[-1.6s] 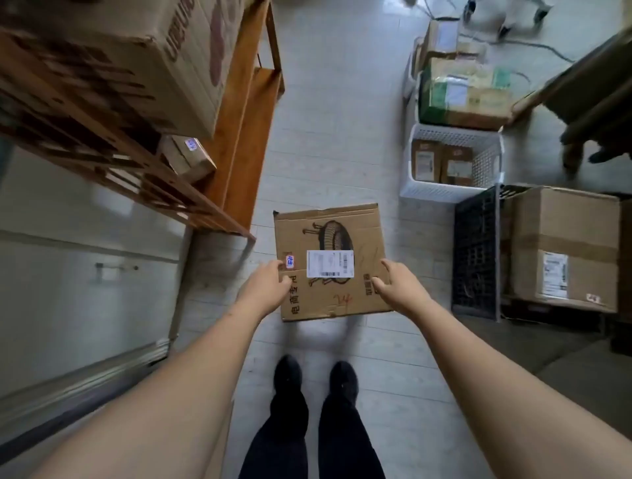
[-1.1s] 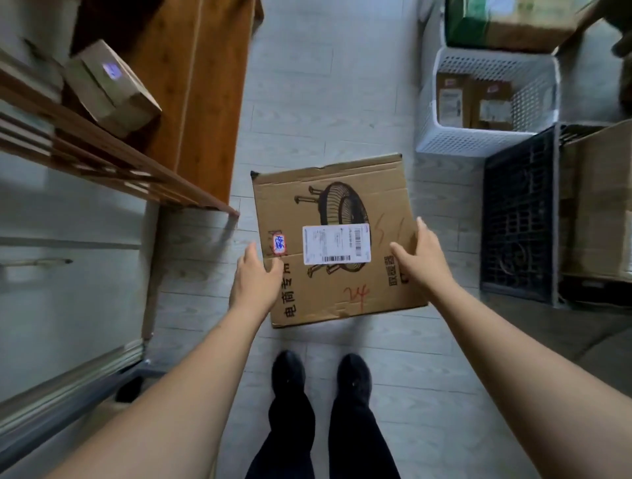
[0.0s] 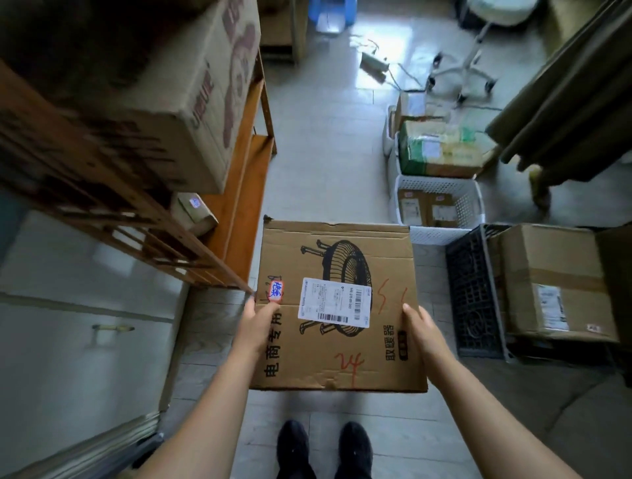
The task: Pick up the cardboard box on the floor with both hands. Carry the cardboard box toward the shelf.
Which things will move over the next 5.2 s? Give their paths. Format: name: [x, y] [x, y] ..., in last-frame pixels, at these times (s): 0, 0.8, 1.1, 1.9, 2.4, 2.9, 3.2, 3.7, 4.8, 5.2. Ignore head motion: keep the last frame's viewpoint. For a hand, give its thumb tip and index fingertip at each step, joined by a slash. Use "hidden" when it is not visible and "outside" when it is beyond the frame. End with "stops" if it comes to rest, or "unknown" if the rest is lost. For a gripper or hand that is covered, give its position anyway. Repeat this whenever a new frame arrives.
cardboard box with black heater drawing: [339, 304] [453, 29] outside outside outside outside outside outside outside outside
left hand: [283, 302]/[277, 296] [117, 5]/[206, 36] unknown
right hand: [402, 303]/[399, 306] outside unknown

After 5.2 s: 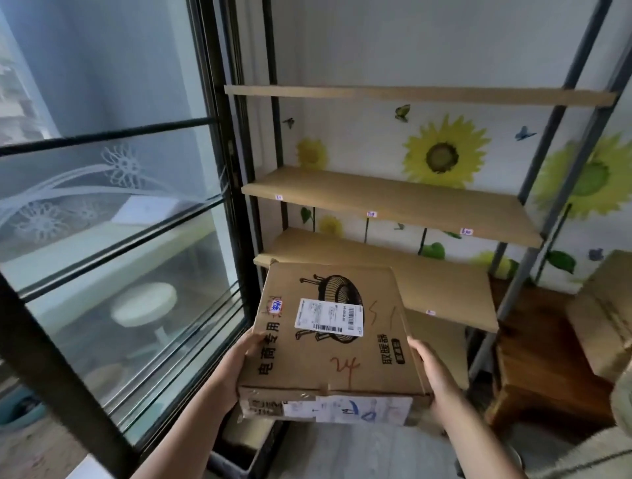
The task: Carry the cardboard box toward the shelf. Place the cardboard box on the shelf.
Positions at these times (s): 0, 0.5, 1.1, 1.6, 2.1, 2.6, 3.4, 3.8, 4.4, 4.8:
cardboard box with black heater drawing: [334, 334] [345, 295] [348, 273] [349, 256] [354, 233] [341, 221] [334, 275] [331, 299] [359, 277] [370, 277]
left hand: [268, 336]/[280, 343] [271, 265]/[280, 270] [274, 235]/[280, 242] [273, 206]/[280, 216] unknown
right hand: [408, 340]/[398, 345] [375, 280]/[374, 290] [363, 253]/[357, 262] [365, 237]/[361, 247] [361, 200]/[367, 211] [345, 189]/[355, 198] unknown

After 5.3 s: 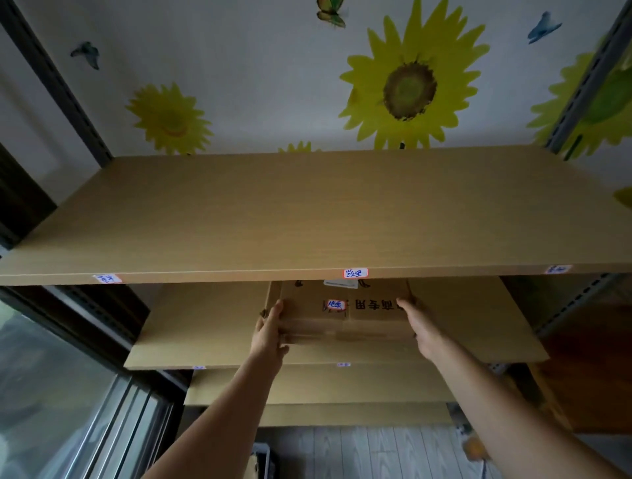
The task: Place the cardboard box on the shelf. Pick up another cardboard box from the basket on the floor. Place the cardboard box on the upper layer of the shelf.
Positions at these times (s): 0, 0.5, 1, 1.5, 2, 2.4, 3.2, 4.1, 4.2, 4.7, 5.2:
cardboard box with black heater drawing: [341, 301] [348, 312] [383, 277] stops
plain taped cardboard box with white label: [252, 468] [252, 468] [252, 468] [252, 468] [252, 468] [252, 468] outside outside outside outside [178, 458]
left hand: [286, 303]/[285, 310] [290, 326]/[278, 324] [163, 432]/[154, 422] outside outside outside outside outside outside outside outside
right hand: [396, 297]/[402, 294] [400, 315]/[417, 311] [283, 359]/[286, 328] outside/[206, 472] outside outside outside outside outside outside outside/[228, 468]

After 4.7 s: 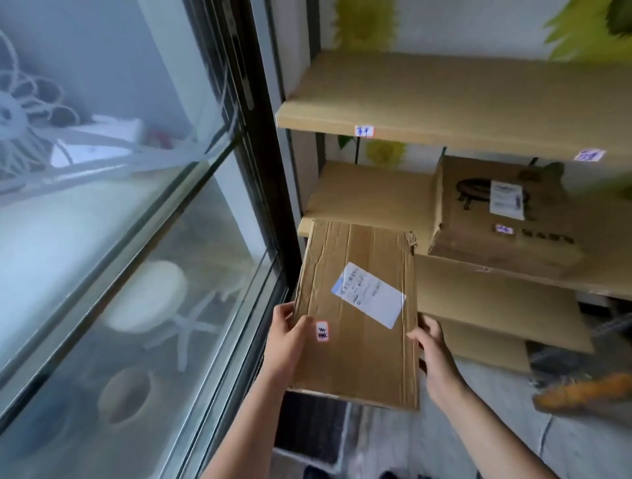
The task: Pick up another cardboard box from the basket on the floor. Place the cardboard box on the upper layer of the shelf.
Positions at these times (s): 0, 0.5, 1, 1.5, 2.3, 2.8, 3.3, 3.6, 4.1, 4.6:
plain taped cardboard box with white label: [357, 313] [403, 267] [407, 252] [426, 228] [444, 241] [417, 269] [389, 291] [383, 273] [376, 173] [405, 54]
left hand: [311, 318]/[305, 310] [345, 272]/[338, 264] [344, 243]/[334, 230] [350, 231]/[345, 205] [362, 247]/[354, 213] [354, 268]/[342, 237] [337, 287]/[334, 258] [323, 268]/[320, 237] [300, 175]/[301, 147] [310, 12]/outside
right hand: [405, 333]/[410, 316] [483, 279]/[484, 263] [500, 263]/[502, 242] [567, 226]/[557, 192] [601, 245]/[606, 210] [519, 270]/[519, 242] [470, 293]/[465, 274] [472, 278]/[470, 252] [496, 153]/[497, 121] outside/[481, 22]

